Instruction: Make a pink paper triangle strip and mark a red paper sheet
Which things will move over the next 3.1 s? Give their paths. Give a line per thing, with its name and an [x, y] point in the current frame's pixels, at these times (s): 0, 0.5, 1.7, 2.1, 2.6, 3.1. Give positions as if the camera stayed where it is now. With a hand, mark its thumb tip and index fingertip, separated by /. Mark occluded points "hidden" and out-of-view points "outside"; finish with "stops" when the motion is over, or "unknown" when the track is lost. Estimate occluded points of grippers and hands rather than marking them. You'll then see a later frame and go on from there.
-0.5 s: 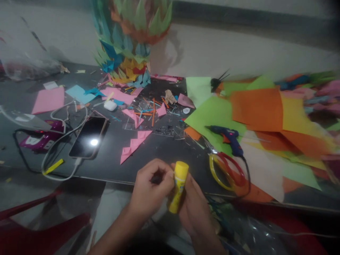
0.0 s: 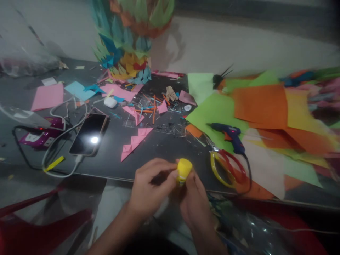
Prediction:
yellow glue stick: [182, 176] [181, 176] [181, 182] [179, 172] [178, 171] [183, 168]
left hand: [173, 171]/[178, 170] [173, 170]/[174, 176] [120, 146]/[125, 151] [169, 171]/[172, 163] [172, 171]/[175, 174] [176, 170]/[179, 167]
right hand: [188, 171]/[179, 165] [188, 170]/[178, 165] [192, 166]/[179, 163] [185, 169]/[178, 163] [181, 172]/[178, 163] [185, 170]/[180, 161]

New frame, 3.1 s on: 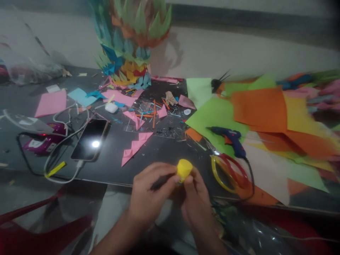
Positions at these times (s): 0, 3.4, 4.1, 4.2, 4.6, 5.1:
yellow glue stick: [183, 174] [170, 114] stops
pink paper triangle strip: [136, 147] [145, 151] [147, 156] stops
folded pink paper triangle: [139, 123] [139, 123] [139, 123] [139, 123] [139, 123] [140, 130]
left hand: [175, 176]/[179, 173] [141, 157]/[145, 154] [159, 159]/[162, 156] [157, 159]/[163, 156] [160, 163]/[164, 155] [137, 132]/[143, 130]

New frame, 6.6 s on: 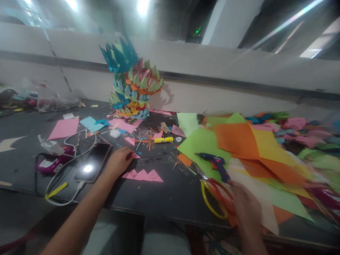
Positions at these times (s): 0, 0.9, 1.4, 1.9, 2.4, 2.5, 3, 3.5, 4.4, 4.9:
folded pink paper triangle: [134, 155] [134, 155] [135, 155] [133, 153] [131, 150] [136, 154] [162, 182] [172, 185] stops
blue hot glue gun: [217, 164] [217, 164] [217, 164] [217, 164] [217, 164] [217, 164] [217, 164] [217, 164] [218, 162] [227, 158]
left hand: [132, 155]/[134, 155] [134, 156]/[134, 157] [133, 156]/[133, 156] [132, 154]/[132, 155] [132, 151]/[130, 152] [136, 154]/[134, 155] [159, 188]/[162, 180] [157, 181]/[160, 181] [149, 177]/[152, 183] [149, 176]/[149, 178]
right hand: [234, 184]/[228, 183] [234, 184]/[228, 182] [234, 185]/[227, 182] [235, 185]/[228, 183] [237, 186]/[230, 184] [223, 186]/[216, 184] [168, 186]/[168, 191] [176, 184]/[173, 183] [220, 167]/[221, 171] [225, 169]/[227, 165]

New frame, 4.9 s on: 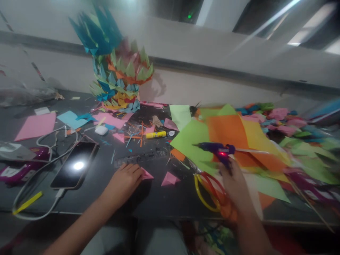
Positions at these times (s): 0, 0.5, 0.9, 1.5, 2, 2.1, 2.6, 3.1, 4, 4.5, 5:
pink paper triangle strip: [134, 174] [133, 175] [130, 177] [129, 178] [128, 180] stops
blue hot glue gun: [220, 152] [188, 167] [174, 172] [171, 174] [172, 176] [172, 176] [173, 174] [171, 175] [173, 177] [176, 177] [173, 177]
left hand: [141, 176]/[141, 178] [140, 179]/[140, 179] [140, 178]/[141, 178] [140, 180]/[143, 178] [140, 182]/[143, 181] stops
right hand: [218, 163]/[220, 158] [181, 178]/[192, 171] [177, 179]/[181, 174] [177, 180]/[178, 175] [180, 181]/[179, 173] [181, 182]/[180, 174] [172, 181]/[180, 174] [177, 181]/[179, 177] [180, 184]/[180, 177] [175, 185]/[183, 178] [179, 185]/[179, 181]

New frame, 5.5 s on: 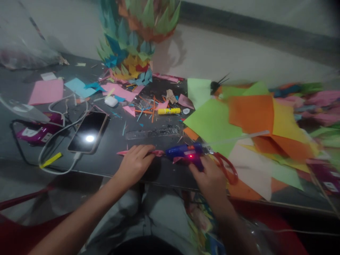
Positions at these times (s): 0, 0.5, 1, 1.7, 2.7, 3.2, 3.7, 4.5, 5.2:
folded pink paper triangle: [177, 159] [177, 159] [177, 159] [177, 159] [172, 150] [166, 150] [164, 150] [162, 152] [161, 152]
blue hot glue gun: [189, 153] [189, 153] [190, 156] [231, 141] stops
right hand: [194, 161]/[193, 157] [195, 161]/[193, 155] [196, 163]/[195, 158] [231, 144]/[238, 144] [176, 152]/[173, 153] [171, 151]/[165, 152] [167, 151]/[160, 153] [164, 152]/[157, 152] [164, 151]/[158, 153]

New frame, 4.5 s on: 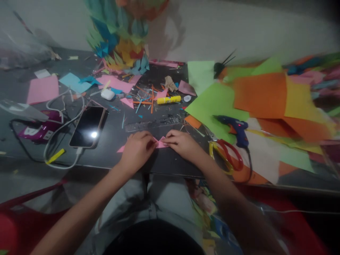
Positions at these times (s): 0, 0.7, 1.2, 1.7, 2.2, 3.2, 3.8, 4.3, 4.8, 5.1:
yellow glue stick: [169, 100] [169, 100] [169, 100] [169, 100] [169, 100] [169, 99] [170, 140] [171, 139] [173, 143] [174, 144]
left hand: [155, 143]/[154, 143] [156, 143]/[153, 143] [156, 143]/[154, 143] [154, 143]/[155, 142] [154, 143]/[155, 142] [154, 144]/[156, 145] [148, 140]/[153, 140] stops
right hand: [166, 142]/[159, 143] [165, 142]/[159, 143] [165, 142]/[160, 143] [166, 142]/[160, 144] [165, 150]/[161, 145] [169, 100]/[164, 98] [170, 149]/[159, 139] [163, 145]/[157, 135] [167, 150]/[160, 141] [169, 151]/[160, 141]

